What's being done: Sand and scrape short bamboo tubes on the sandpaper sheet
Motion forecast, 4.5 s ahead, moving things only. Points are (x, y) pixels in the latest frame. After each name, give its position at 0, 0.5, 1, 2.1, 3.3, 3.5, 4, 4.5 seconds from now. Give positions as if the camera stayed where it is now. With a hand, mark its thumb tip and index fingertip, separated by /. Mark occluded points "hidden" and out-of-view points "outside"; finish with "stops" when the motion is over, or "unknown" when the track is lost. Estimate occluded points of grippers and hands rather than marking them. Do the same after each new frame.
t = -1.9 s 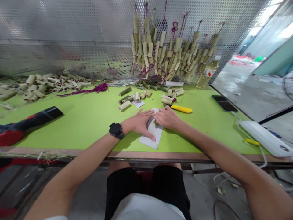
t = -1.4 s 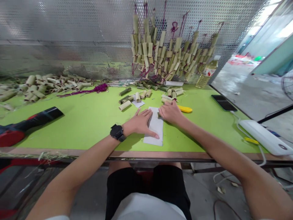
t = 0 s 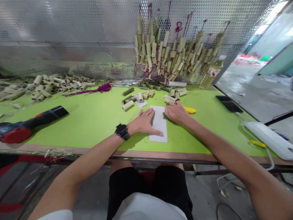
short green bamboo tube: (165, 115) (165, 115) (163, 117) (164, 115) (164, 119) (165, 115) (163, 119) (161, 122)

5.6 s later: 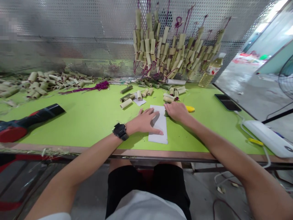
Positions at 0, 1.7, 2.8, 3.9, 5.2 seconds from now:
short green bamboo tube: (167, 113) (166, 107) (163, 112) (160, 119) (167, 109)
right hand: (164, 105)/(168, 111) (161, 111)/(164, 110) (155, 113)/(163, 116) (153, 119)/(156, 120) (159, 113)/(166, 115)

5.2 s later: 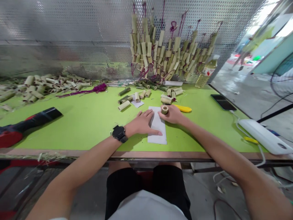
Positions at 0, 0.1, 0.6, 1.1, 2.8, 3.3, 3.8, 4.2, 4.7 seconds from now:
short green bamboo tube: (164, 110) (159, 115) (160, 114) (160, 118) hidden (158, 120) (159, 117) (159, 116) (167, 107)
right hand: (157, 114)/(164, 116) (153, 116)/(157, 118) (152, 115)/(157, 118) (152, 119)/(154, 122) unknown

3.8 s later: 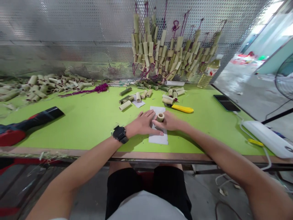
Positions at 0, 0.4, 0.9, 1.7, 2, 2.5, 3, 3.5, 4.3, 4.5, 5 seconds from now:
short green bamboo tube: (160, 117) (160, 117) (168, 107) (166, 113) (164, 112) (163, 112) (166, 110) (167, 109) (161, 113) (166, 107) (161, 112)
right hand: (154, 121)/(160, 124) (154, 121)/(160, 125) (158, 108)/(166, 113) (157, 114)/(165, 115) (157, 113)/(165, 117) (156, 115)/(164, 118) (158, 115)/(165, 116) (159, 113)/(166, 115) (154, 117)/(161, 119) (159, 111)/(165, 114) (156, 116)/(164, 119)

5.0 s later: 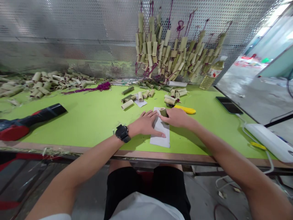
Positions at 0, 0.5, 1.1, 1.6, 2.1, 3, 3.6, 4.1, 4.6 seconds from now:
short green bamboo tube: (163, 112) (168, 106) (164, 112) (166, 115) (167, 108) (164, 114) (168, 120) (168, 113) (170, 111)
right hand: (158, 116)/(166, 119) (159, 110)/(168, 116) (160, 117)/(168, 120) (163, 120)/(171, 121) (161, 113)/(168, 117) (158, 116)/(167, 121) (158, 113)/(167, 118) (163, 108)/(167, 114) (164, 105)/(167, 112)

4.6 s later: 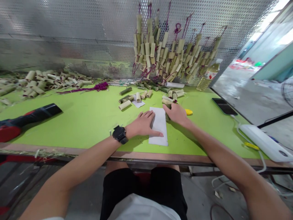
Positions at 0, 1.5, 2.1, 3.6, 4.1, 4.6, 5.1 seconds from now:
short green bamboo tube: (168, 112) (166, 114) (163, 113) (158, 122) (155, 115) (159, 120) (157, 114)
left hand: (164, 135)/(156, 112) (164, 135)/(156, 113) (164, 136)/(156, 113) (164, 136)/(159, 120) (164, 136)/(160, 118) (163, 137)/(159, 116) (164, 138)/(160, 115)
right hand: (162, 106)/(165, 112) (157, 108)/(166, 113) (156, 112)/(166, 116) (149, 117)/(157, 123) (151, 117)/(155, 116) (151, 118)/(160, 123) (151, 118)/(155, 118)

